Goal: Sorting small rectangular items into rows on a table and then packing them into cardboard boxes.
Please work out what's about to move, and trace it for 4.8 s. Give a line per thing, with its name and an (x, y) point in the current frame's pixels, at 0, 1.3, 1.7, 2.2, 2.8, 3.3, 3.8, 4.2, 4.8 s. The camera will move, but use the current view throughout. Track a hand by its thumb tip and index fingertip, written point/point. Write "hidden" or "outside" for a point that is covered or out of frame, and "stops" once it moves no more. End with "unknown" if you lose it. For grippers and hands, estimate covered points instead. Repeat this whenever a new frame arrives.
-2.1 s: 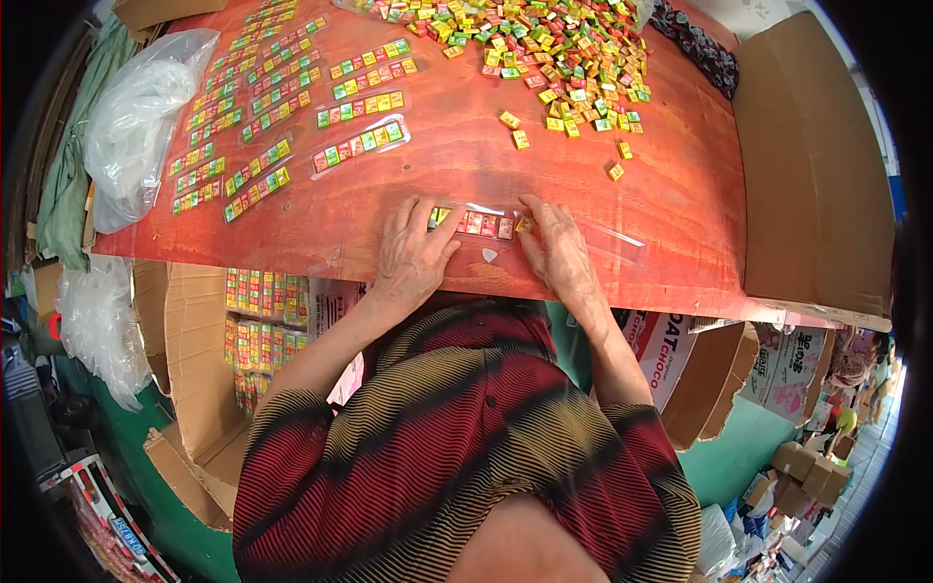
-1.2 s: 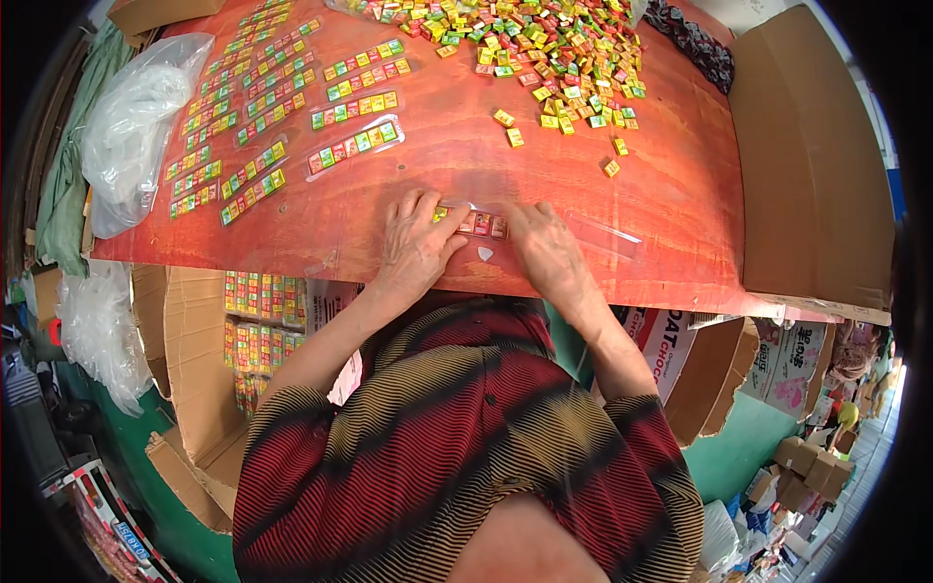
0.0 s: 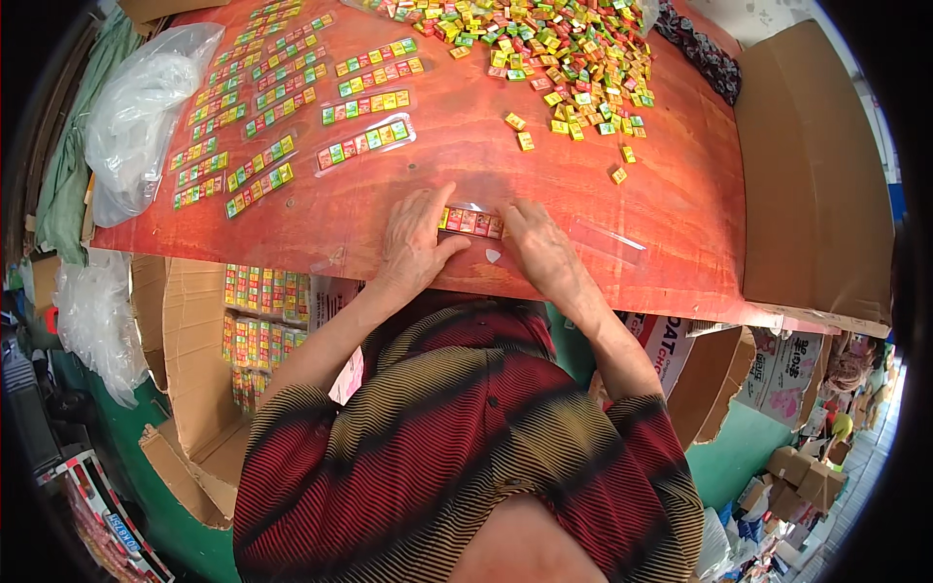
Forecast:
clear pack of mostly red candies: (472, 222) (341, 215) stops
clear plastic candy pack: (606, 242) (519, 221) stops
row of small colorful candies: hidden hidden hidden hidden hidden (513, 143) (497, 141) (518, 148) (534, 151)
left hand: (467, 245)/(453, 187) (391, 227)/(385, 195) (492, 112)/(495, 88) (520, 119)/(530, 99) (528, 157)/(527, 143) (514, 154)/(511, 138) (502, 160)/(494, 138) (526, 171)/(533, 135) (537, 167)/(541, 145)
right hand: (507, 247)/(504, 214) (522, 223)/(523, 202) (508, 123)/(511, 98) (547, 136)/(539, 124) (552, 150)/(546, 134) (551, 117)/(561, 115) (530, 141)/(535, 124) (570, 185)/(574, 164) (560, 99)/(557, 89)

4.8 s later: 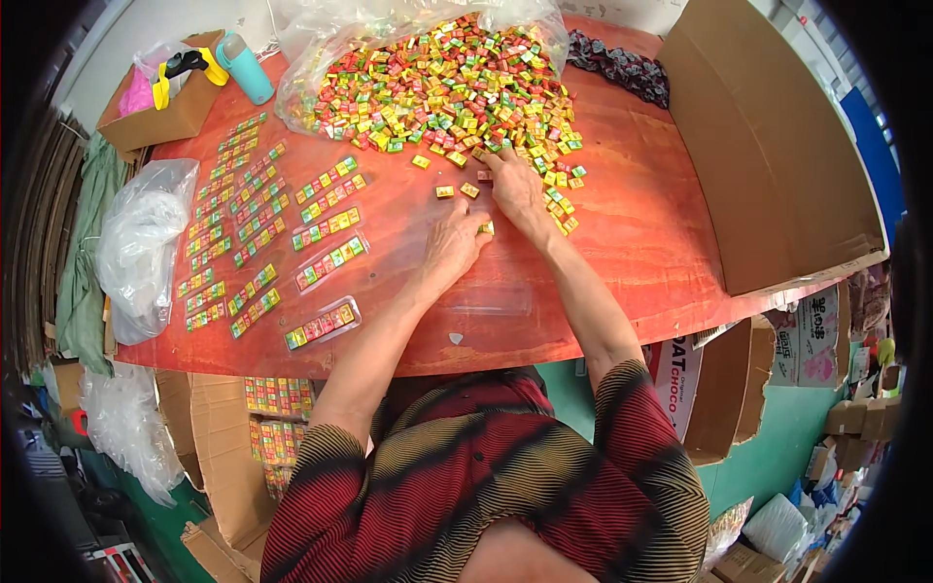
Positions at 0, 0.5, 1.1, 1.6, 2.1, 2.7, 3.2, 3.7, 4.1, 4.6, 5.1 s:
row of small colorful candies: (484, 227) (474, 223) (501, 232) (502, 238) (504, 238) (486, 238) (497, 240) (496, 241) (495, 240) (493, 246) (489, 293)
left hand: (491, 241)/(489, 220) (479, 237)/(475, 216) (501, 243)/(500, 221) (500, 253)/(500, 230) (498, 252)/(497, 230) (485, 251)/(484, 233) (483, 252)/(482, 232) (487, 255)/(489, 231) (482, 257)/(484, 228) (484, 259)/(484, 235) (480, 309)/(473, 282)
right hand: (496, 171)/(491, 161) (504, 216)/(503, 210) (529, 242)/(532, 233) (555, 227)/(557, 220) (554, 198)/(560, 193) (499, 242)/(503, 229) (538, 257)/(537, 235) (548, 244)/(545, 224) (524, 259)/(522, 228) (513, 261)/(512, 238) (512, 311)/(511, 283)

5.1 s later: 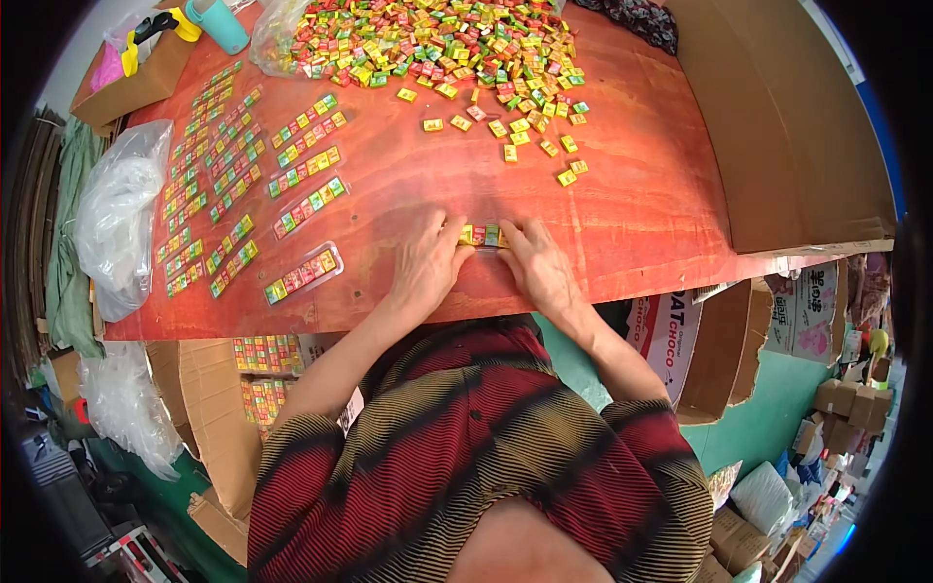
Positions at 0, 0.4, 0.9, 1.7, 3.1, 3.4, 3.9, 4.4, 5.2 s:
clear pack of mostly red candies: (302, 274) (302, 274) (302, 274) (302, 274) (329, 253) (331, 256) (334, 241) (328, 198) (342, 188)
clear plastic candy pack: (481, 239) (475, 245) (467, 236) (454, 221) (328, 293) (329, 254) (341, 233) (335, 193) (353, 213)
row of small colorful candies: (483, 235) (474, 243) (467, 234) (455, 222) (325, 295) (326, 255) (339, 234) (333, 193) (351, 214)
left hand: (473, 252)/(465, 223) (473, 284)/(454, 235) (473, 283)/(452, 228) (429, 264)/(390, 234) (303, 294)/(297, 278) (307, 257)/(299, 245) (303, 249)/(306, 249) (304, 206)/(288, 211) (317, 198)/(312, 200)
right hand: (508, 255)/(507, 225) (487, 304)/(506, 247) (488, 280)/(508, 229) (495, 221)/(497, 218) (362, 239)/(361, 231) (361, 227)/(362, 227) (362, 222)/(357, 209) (364, 180)/(366, 160) (379, 170)/(376, 154)

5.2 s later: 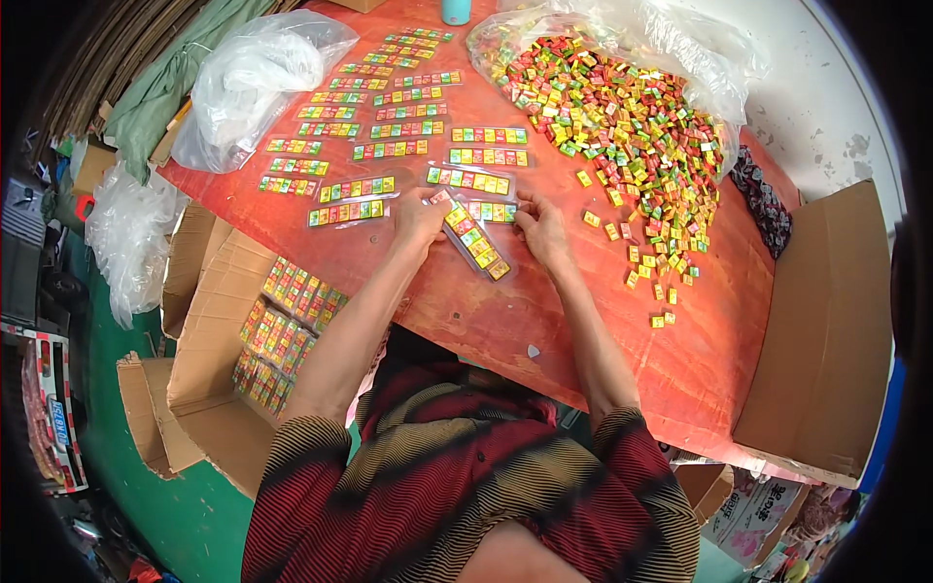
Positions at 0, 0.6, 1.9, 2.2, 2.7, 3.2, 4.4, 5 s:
clear pack of mostly red candies: (483, 211) (490, 215) (479, 185) (484, 187) (495, 159) (492, 164) (492, 144) (497, 209)
clear plastic candy pack: (469, 235) (473, 220) (479, 177) (484, 181) (493, 153) (492, 158) (488, 139) (494, 204)
clear pack of colorful candies: (469, 181) (469, 181) (477, 193) (483, 193) (495, 164) (493, 168) hidden hidden
row of small colorful candies: (469, 235) (473, 220) (479, 177) (484, 181) (493, 153) (492, 158) (488, 139) (494, 204)
left hand: (452, 202)/(442, 199) (451, 197)/(443, 201) (452, 175)/(432, 165) (457, 182)/(442, 176) (470, 155)/(453, 153) (476, 156)/(465, 158) (474, 120)/(437, 121) (501, 181)/(504, 181)
right hand: (516, 216)/(520, 200) (498, 252)/(514, 219) (509, 188)/(527, 168) (511, 190)/(528, 173) (518, 159)/(534, 145) (521, 163)/(534, 151) (497, 149)/(489, 134) (490, 214)/(496, 187)

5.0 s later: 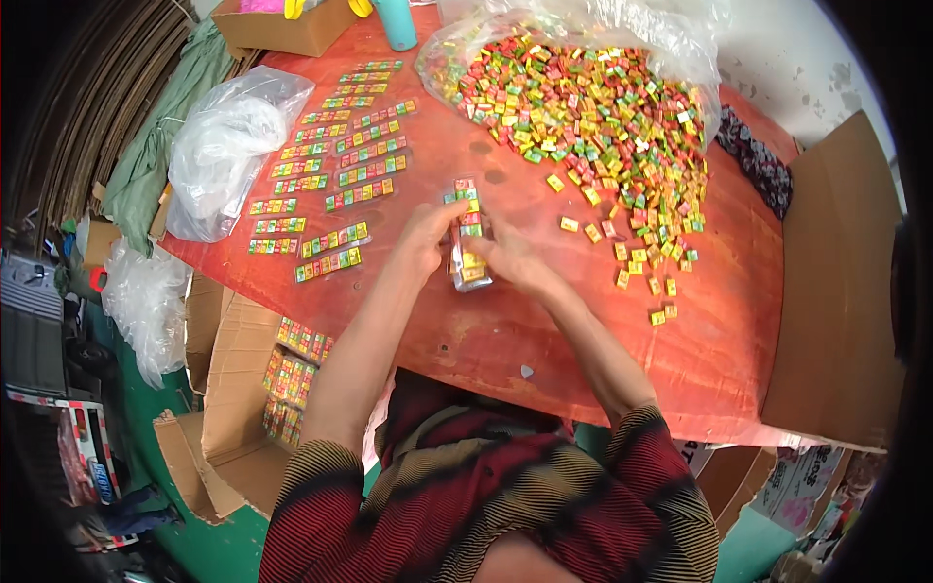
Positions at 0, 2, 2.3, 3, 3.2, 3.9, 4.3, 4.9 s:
clear pack of mostly red candies: (469, 236) (442, 357) (439, 362) (446, 361) (456, 343) (470, 333) (455, 345) (448, 359)
clear plastic candy pack: (469, 229) (464, 354) (462, 359) (466, 356) (475, 339) (448, 284) (499, 254) (480, 271)
row of small colorful candies: (469, 229) (464, 354) (462, 359) (466, 356) (475, 339) (448, 284) (499, 254) (480, 271)
left hand: (471, 205)/(475, 204) (406, 320)/(442, 314) (403, 322)/(442, 315) (427, 326)/(455, 318) (437, 310)/(466, 304) (418, 286)/(478, 291) (436, 309)/(467, 311) (421, 318)/(448, 311)
right hand: (466, 241)/(471, 210) (468, 336)/(466, 296) (469, 342)/(465, 295) (470, 337)/(466, 295) (480, 283)/(482, 257) (475, 218)/(471, 231) (516, 199)/(510, 205) (437, 337)/(443, 283)

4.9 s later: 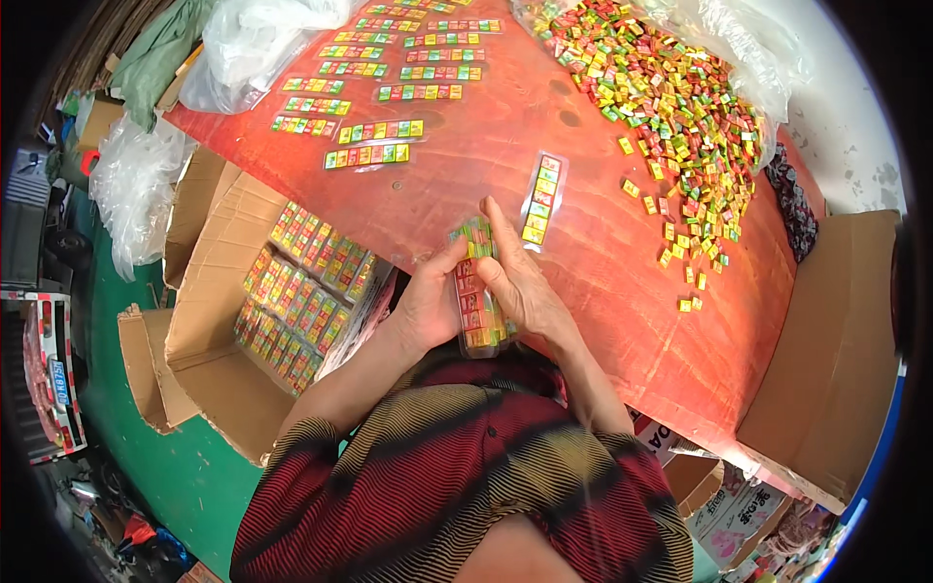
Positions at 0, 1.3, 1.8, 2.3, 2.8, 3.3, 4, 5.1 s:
clear pack of mostly red candies: (481, 289) (443, 367) (360, 323) (297, 345) (319, 363) (320, 361) (318, 358) hidden
left hand: (461, 237)/(489, 237) (463, 363)/(467, 337) (366, 340)/(385, 306) (305, 350)/(306, 333) (324, 373)/(320, 357) (320, 378)/(320, 358) (334, 358)/(316, 344) (438, 189)/(422, 137)
right hand: (481, 261)/(495, 205) (435, 301)/(426, 301) (354, 265)/(354, 269) (344, 300)/(342, 281) (372, 331)/(366, 315) (377, 342)/(371, 327) (378, 347)/(371, 332) (442, 124)/(452, 91)

